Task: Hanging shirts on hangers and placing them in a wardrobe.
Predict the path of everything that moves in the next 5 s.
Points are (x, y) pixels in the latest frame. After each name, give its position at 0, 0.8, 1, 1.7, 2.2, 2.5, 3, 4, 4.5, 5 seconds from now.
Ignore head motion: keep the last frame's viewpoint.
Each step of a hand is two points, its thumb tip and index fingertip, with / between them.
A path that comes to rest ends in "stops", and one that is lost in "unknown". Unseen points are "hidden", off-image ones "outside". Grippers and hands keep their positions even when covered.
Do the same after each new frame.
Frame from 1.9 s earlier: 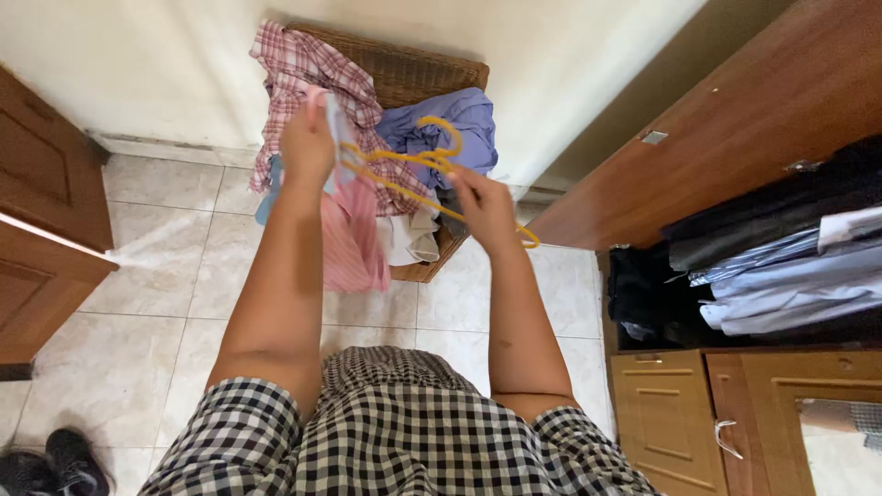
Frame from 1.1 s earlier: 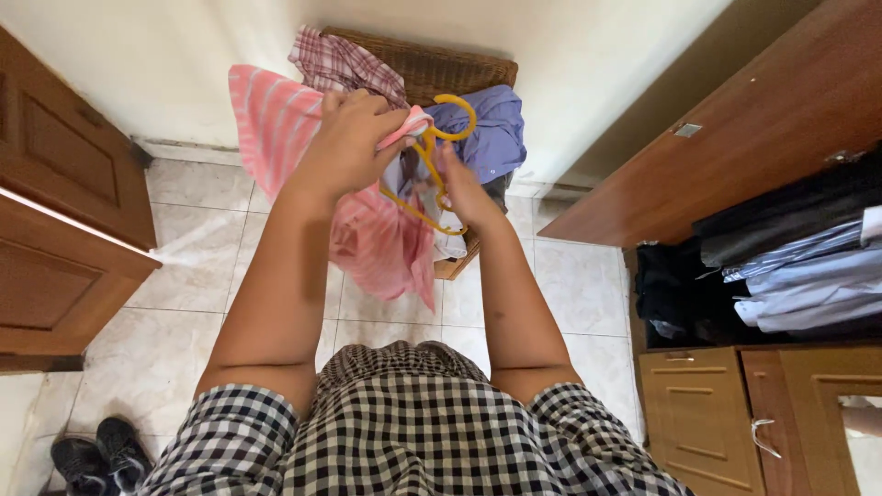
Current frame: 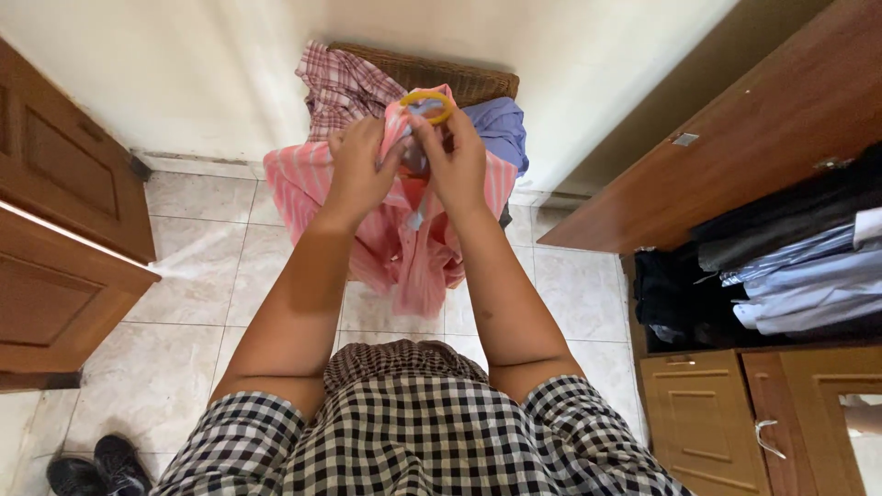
pink striped shirt: (404, 220) (421, 225) (422, 226) (416, 229) (397, 218) (396, 220) (403, 227) (410, 217) (416, 215) (427, 216)
yellow plastic hanger: (420, 127) (433, 146) (439, 149) (443, 148) (400, 127) (410, 134) (427, 152) (442, 141) (478, 138) (486, 141)
left hand: (399, 145)/(389, 136) (401, 157)/(390, 124) (401, 153)/(403, 146) (417, 170)/(408, 163) (381, 131)/(360, 147) (400, 149)/(373, 163) (412, 163)/(391, 162) (404, 160)/(397, 145) (358, 161)/(363, 139) (347, 154)/(350, 136)
right hand: (415, 122)/(425, 110) (445, 129)/(450, 133) (460, 121)/(459, 126) (466, 122)/(459, 121) (453, 161)/(463, 155) (418, 145)/(428, 145) (445, 124)/(443, 111) (430, 145)/(457, 118) (451, 138)/(481, 125) (456, 144)/(488, 129)

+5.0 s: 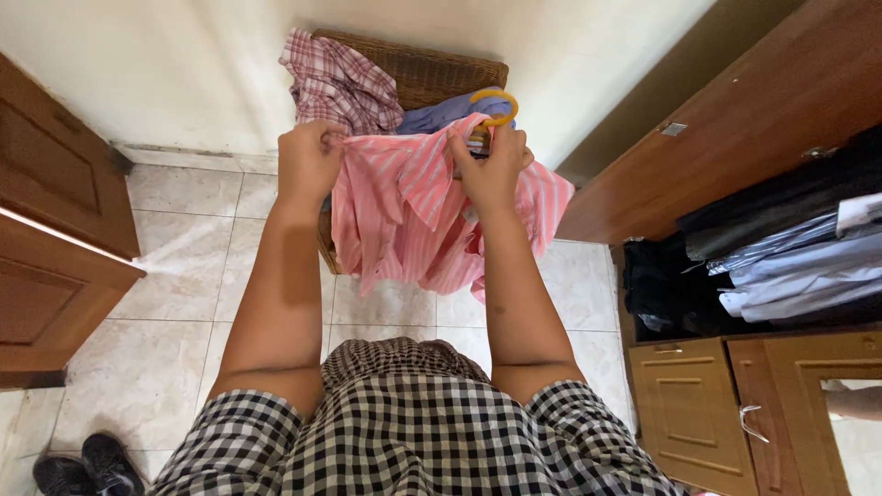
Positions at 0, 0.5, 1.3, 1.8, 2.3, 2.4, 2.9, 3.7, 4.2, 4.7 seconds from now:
pink striped shirt: (420, 209) (426, 218) (414, 226) (416, 235) (412, 233) (409, 227) (382, 206) (367, 196) (376, 167) (380, 141)
yellow plastic hanger: (480, 134) (467, 141) (451, 144) (432, 147) (412, 159) (417, 147) (403, 118) (394, 112) (397, 48) outside
left hand: (339, 146)/(342, 127) (420, 176)/(409, 134) (425, 171)/(405, 147) (427, 166)/(409, 156) (393, 132)/(384, 129) (404, 136)/(388, 132) (382, 109)/(380, 114) (367, 92)/(360, 111) (387, 74)/(375, 48) (360, 35)/(342, 33)
right hand: (449, 136)/(481, 122) (439, 147)/(468, 133) (458, 133)/(467, 121) (443, 124)/(439, 129) (433, 125)/(427, 121) (434, 117)/(424, 122) (444, 115)/(441, 107) (416, 97)/(425, 114) (430, 85)/(428, 64) (429, 38)/(439, 17)

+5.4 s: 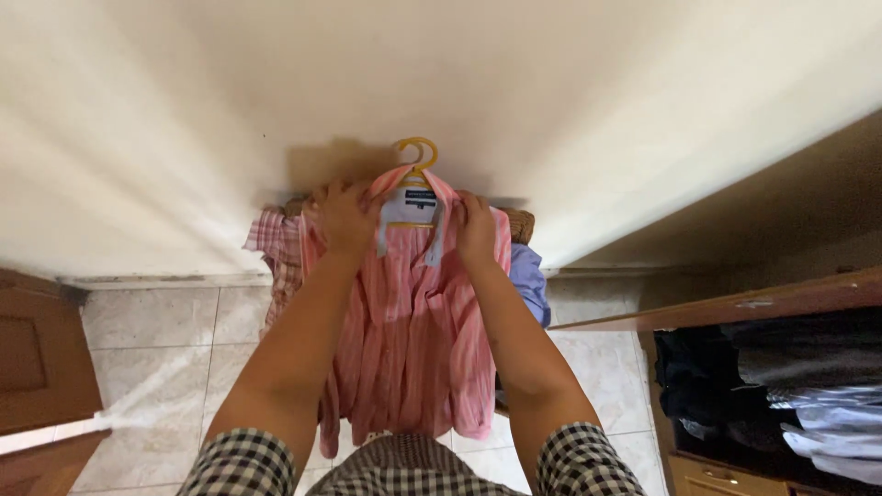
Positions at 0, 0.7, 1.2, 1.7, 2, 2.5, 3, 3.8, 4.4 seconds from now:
pink striped shirt: (407, 310) (409, 294) (413, 295) (411, 285) (413, 285) (419, 290) stops
left hand: (381, 201)/(367, 186) (387, 244)/(389, 247) (379, 236)/(368, 237) (400, 239)/(387, 239) (404, 243)/(406, 243) (419, 238)/(416, 236) (418, 237)/(416, 232) (418, 236)/(416, 238) (415, 235)/(404, 227)
right hand: (458, 203)/(458, 191) (453, 183)/(452, 173) (454, 229)/(475, 223) (422, 239)/(430, 239) (423, 239)/(430, 232) (434, 239)/(441, 240) (433, 240)/(442, 236) (427, 238)/(442, 233) (426, 237)/(437, 233)

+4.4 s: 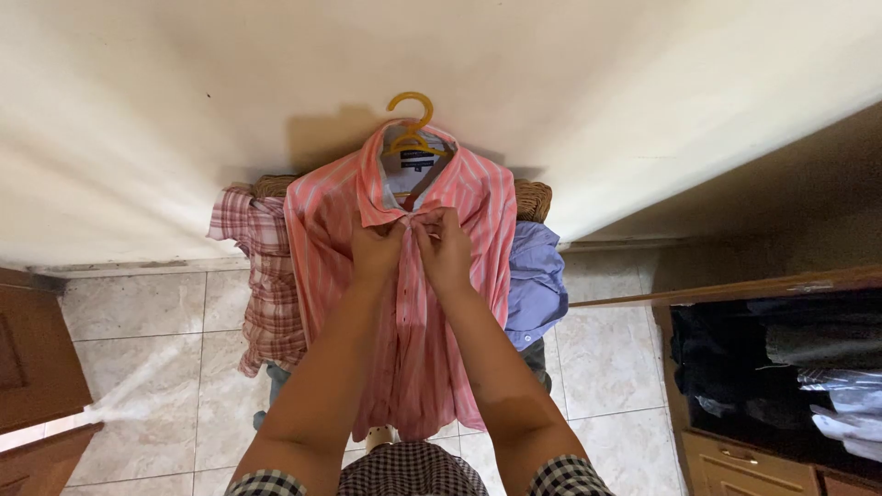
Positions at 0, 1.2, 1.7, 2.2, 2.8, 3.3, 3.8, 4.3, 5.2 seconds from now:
left hand: (405, 218)/(392, 209) (405, 219)/(401, 212) (410, 212)/(403, 207) (406, 261)/(407, 255) (408, 256)/(406, 252) (415, 218)/(416, 213) (412, 220)/(412, 214) (408, 231)/(410, 221) (407, 229)/(397, 225)
right hand: (415, 223)/(428, 217) (418, 222)/(432, 228) (410, 253)/(427, 253) (424, 256)/(426, 255) (422, 253)/(426, 251) (434, 218)/(450, 225) (431, 219)/(444, 220) (422, 239)/(433, 228) (418, 267)/(425, 257)

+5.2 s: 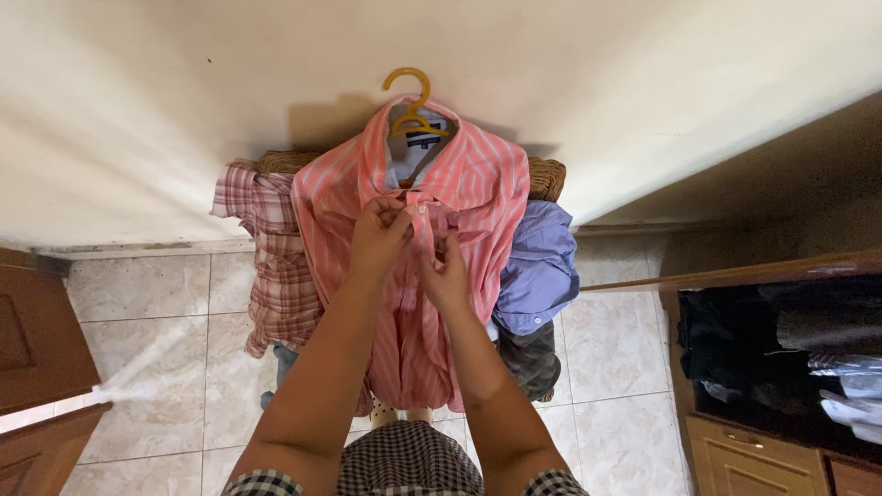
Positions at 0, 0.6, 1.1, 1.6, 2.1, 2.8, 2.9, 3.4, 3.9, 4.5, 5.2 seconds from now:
pink striped shirt: (409, 255) (421, 246) (422, 256) (424, 254) (424, 254) (427, 251) stops
left hand: (409, 208)/(400, 204) (417, 245)/(414, 242) (415, 246)/(409, 243) (419, 249)/(417, 243) (420, 248)/(418, 242) (417, 247)/(420, 241) (418, 249)/(419, 242) (410, 243)/(392, 234) (410, 242)/(394, 235) (412, 269)/(405, 260) (432, 274)/(426, 267)
right hand: (420, 248)/(428, 237) (441, 240)/(439, 238) (432, 253)/(425, 249) (432, 251)/(431, 246) (433, 247)/(428, 244) (433, 249)/(428, 246) (433, 249)/(429, 246) (427, 252)/(425, 248) (423, 271)/(418, 266) (441, 249)/(435, 245) (449, 249)/(457, 250)

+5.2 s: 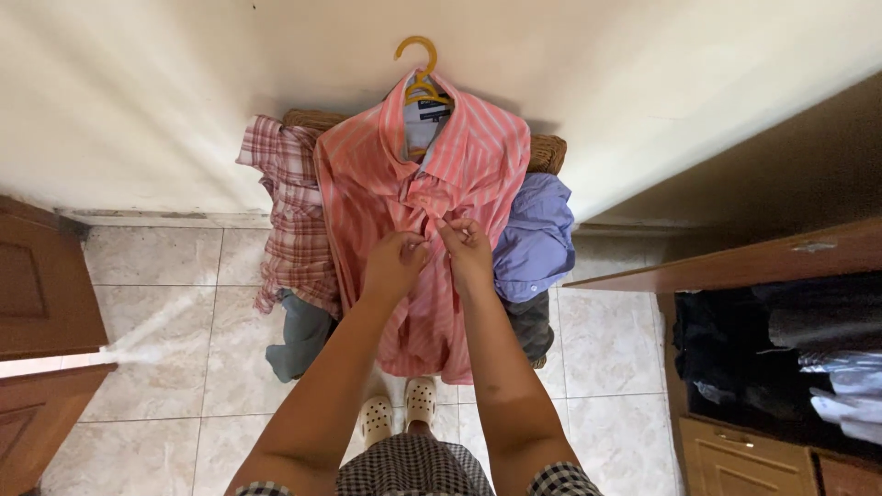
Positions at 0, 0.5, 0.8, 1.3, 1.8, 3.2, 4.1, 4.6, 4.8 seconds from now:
left hand: (424, 247)/(418, 240) (422, 249)/(420, 246) (420, 253)/(425, 246) (419, 249)/(420, 240) (417, 250)/(421, 244) (417, 244)/(405, 234) (412, 251)/(406, 245) (408, 256)/(410, 242) (417, 259)/(415, 253)
right hand: (442, 224)/(450, 226) (431, 253)/(436, 240) (432, 249)/(436, 246) (434, 253)/(432, 247) (431, 251)/(425, 248) (430, 265)/(433, 247) (434, 259)/(442, 243) (436, 245)/(440, 238) (428, 244)/(424, 241)

